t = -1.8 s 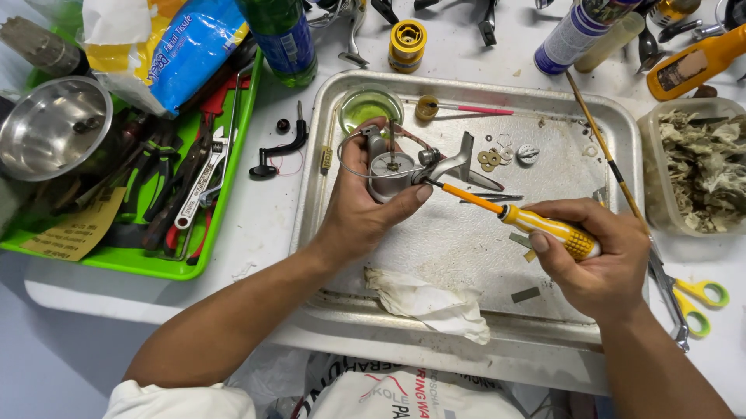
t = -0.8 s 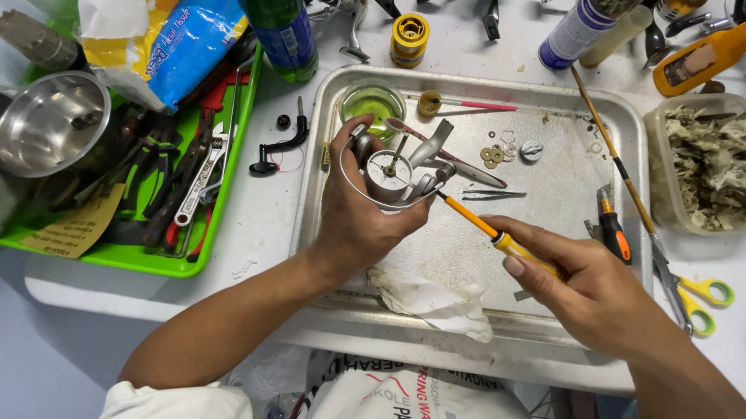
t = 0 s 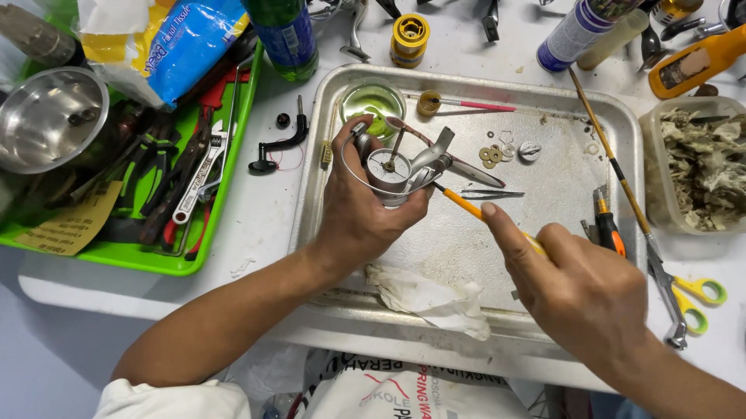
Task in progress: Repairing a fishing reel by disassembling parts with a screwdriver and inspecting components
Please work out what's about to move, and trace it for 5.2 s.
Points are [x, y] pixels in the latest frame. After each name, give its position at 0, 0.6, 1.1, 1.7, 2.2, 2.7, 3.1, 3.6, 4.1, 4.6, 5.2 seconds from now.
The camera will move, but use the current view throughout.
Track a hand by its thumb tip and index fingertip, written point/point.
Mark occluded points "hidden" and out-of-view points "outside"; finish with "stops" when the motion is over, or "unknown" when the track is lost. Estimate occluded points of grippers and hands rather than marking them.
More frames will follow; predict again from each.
silver spinning fishing reel: [393, 170] [384, 160] [389, 164] [378, 159] [384, 163] stops
yellow and white screwdriver: [511, 230] [507, 219] [533, 214] [514, 192] [521, 197] [521, 188] [524, 186] [521, 185] [520, 187] [518, 188] [526, 184]
left hand: [423, 195]/[371, 120] [419, 179]/[363, 109] [423, 183]/[370, 117] [413, 171]/[361, 118] stops
right hand: [521, 237]/[492, 207] [516, 230]/[482, 205] [549, 242]/[526, 183] [533, 211]/[530, 195] [612, 206]/[544, 187] [576, 204]/[549, 175] [604, 200]/[579, 163] [562, 191]/[582, 162] [541, 215]/[580, 171] [542, 241]/[583, 164] [567, 197]/[597, 152]

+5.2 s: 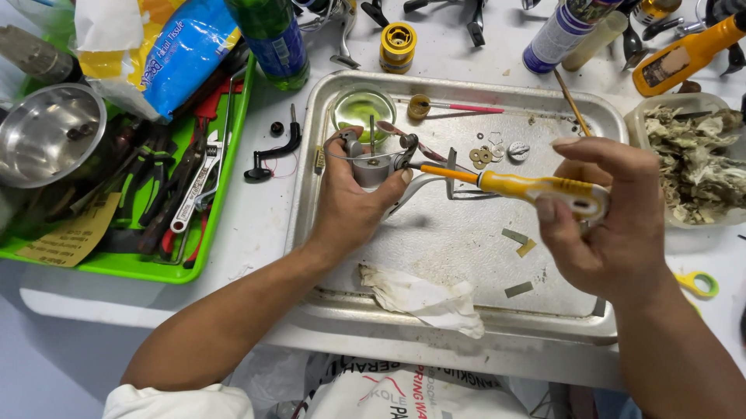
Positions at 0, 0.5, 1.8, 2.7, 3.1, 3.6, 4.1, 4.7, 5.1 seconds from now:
silver spinning fishing reel: [375, 168] [375, 167] [374, 163] [375, 166] [373, 174] [376, 187] [381, 194] [389, 209] [391, 213]
yellow and white screwdriver: [508, 184] [507, 183] [505, 172] [498, 173] [547, 163] [497, 193] [496, 196] [490, 189] [462, 183]
left hand: [405, 175]/[365, 135] [407, 171]/[365, 136] [404, 169]/[370, 135] [404, 173]/[368, 130] [374, 168]/[381, 119] [348, 187]/[401, 131] [356, 200]/[405, 141] [353, 242]/[422, 156] [364, 241]/[425, 157]
right hand: [548, 196]/[574, 151] [534, 208]/[563, 146] [559, 175]/[548, 131] [521, 190]/[501, 166] [538, 182]/[543, 164] [494, 206]/[490, 192] [496, 211]/[495, 196] [473, 217]/[465, 201] [439, 209]/[439, 199]

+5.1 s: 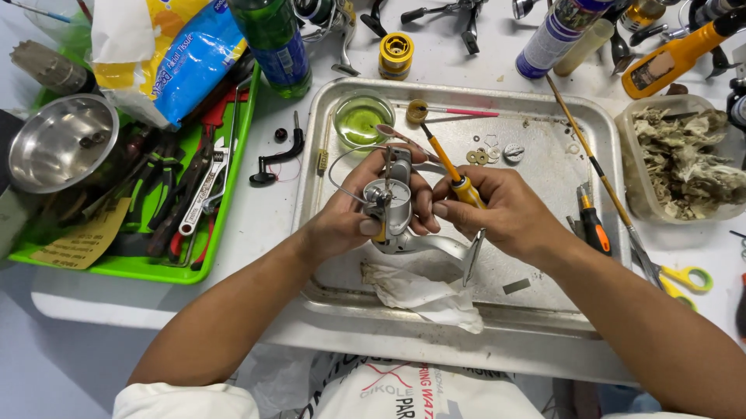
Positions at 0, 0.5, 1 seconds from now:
silver spinning fishing reel: [393, 211] [299, 153] [357, 159]
yellow and white screwdriver: [459, 183] [452, 157] [444, 130]
left hand: [368, 237]/[424, 158] [240, 164]/[314, 79] [339, 162]/[360, 100]
right hand: [439, 209]/[438, 199] [371, 200]/[369, 198] [441, 157]/[436, 180]

